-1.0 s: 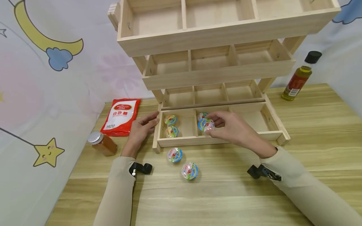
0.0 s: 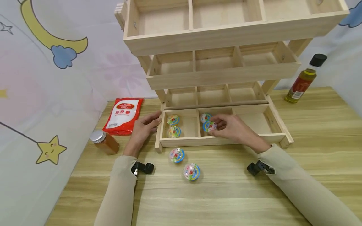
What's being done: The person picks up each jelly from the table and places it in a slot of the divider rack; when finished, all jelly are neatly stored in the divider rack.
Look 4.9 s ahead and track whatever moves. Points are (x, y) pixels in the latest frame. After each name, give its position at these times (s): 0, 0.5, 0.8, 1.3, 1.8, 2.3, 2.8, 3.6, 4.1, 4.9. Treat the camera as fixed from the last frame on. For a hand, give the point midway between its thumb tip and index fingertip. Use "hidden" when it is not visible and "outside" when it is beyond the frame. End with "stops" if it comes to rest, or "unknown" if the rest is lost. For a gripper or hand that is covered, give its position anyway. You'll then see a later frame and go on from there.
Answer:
pink jelly cup with blue-rimmed lid: (192, 171) (192, 171) (192, 171) (192, 171) (192, 171) (192, 171) (192, 171) (192, 171) (191, 171) (198, 151)
right hand: (207, 127) (205, 128) (204, 128) (205, 129) (206, 126) (197, 135) (186, 159) (187, 173) (187, 172) (194, 153)

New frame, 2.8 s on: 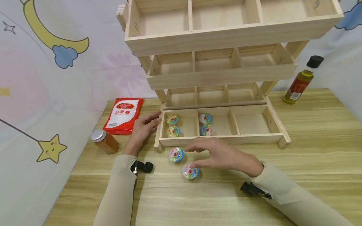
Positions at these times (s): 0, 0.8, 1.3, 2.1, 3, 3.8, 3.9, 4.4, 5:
pink jelly cup with blue-rimmed lid: (191, 171) (191, 171) (191, 170) (197, 151) (228, 117) (242, 112) (243, 112) (242, 115) (241, 116)
right hand: (186, 158) (186, 172) (186, 171) (193, 152) (223, 118) (237, 112) (237, 113) (236, 116) (235, 116)

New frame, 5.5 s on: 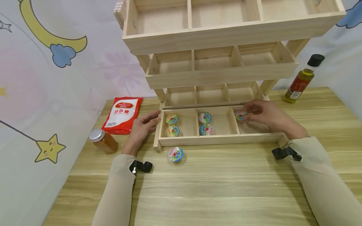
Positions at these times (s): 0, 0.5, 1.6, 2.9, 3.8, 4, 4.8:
pink jelly cup with blue-rimmed lid: (175, 154) (175, 154) (175, 154) (175, 154) (176, 156) (176, 155) (190, 139)
right hand: (239, 113) (232, 117) (179, 143) (172, 153) (172, 156) (172, 155) (186, 140)

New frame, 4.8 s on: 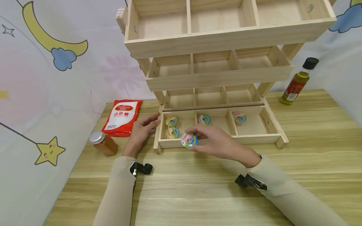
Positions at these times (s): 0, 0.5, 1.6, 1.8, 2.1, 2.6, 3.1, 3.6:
pink jelly cup with blue-rimmed lid: (189, 140) (211, 128) (242, 120) (244, 121) (244, 124) (244, 127) stops
right hand: (186, 141) (207, 129) (236, 119) (237, 120) (237, 123) (238, 127) stops

